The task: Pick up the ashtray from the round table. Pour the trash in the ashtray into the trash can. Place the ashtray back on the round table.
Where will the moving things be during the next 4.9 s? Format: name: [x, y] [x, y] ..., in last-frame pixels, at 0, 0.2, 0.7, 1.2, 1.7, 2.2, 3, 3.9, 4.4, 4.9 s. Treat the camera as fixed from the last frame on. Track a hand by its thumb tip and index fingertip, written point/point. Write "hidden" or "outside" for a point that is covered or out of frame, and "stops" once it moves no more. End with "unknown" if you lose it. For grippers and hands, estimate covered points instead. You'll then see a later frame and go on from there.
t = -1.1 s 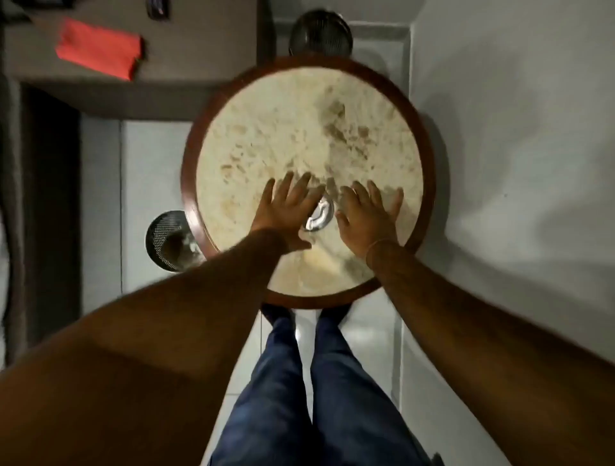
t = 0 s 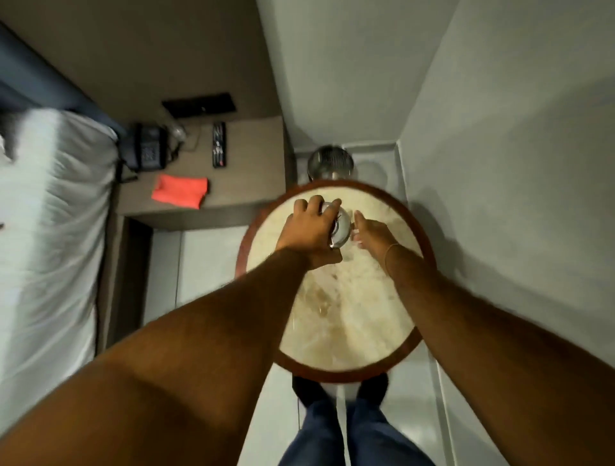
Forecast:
shiny steel ashtray lid: [332, 224] [344, 156] outside [133, 104] [144, 372] [198, 385] [200, 391] [260, 288] [341, 275] [340, 276]
round steel ashtray bowl: [337, 227] [352, 159] outside [274, 98] [155, 305] [195, 332] [202, 335] [272, 283] [347, 275] [343, 277]
left hand: [338, 255]/[334, 199] [360, 193]/[340, 113] [431, 10]/outside [180, 118]/[103, 43] [163, 368]/[129, 360] [210, 383]/[184, 379] [211, 387]/[185, 389] [276, 302]/[250, 269] [354, 295]/[336, 255] [350, 296]/[340, 260]
right hand: [357, 210]/[347, 233] [367, 131]/[333, 164] outside [295, 23]/[239, 101] [142, 279]/[149, 301] [181, 350]/[189, 315] [189, 356]/[201, 321] [269, 267]/[258, 281] [354, 258]/[335, 271] [367, 265]/[369, 260]

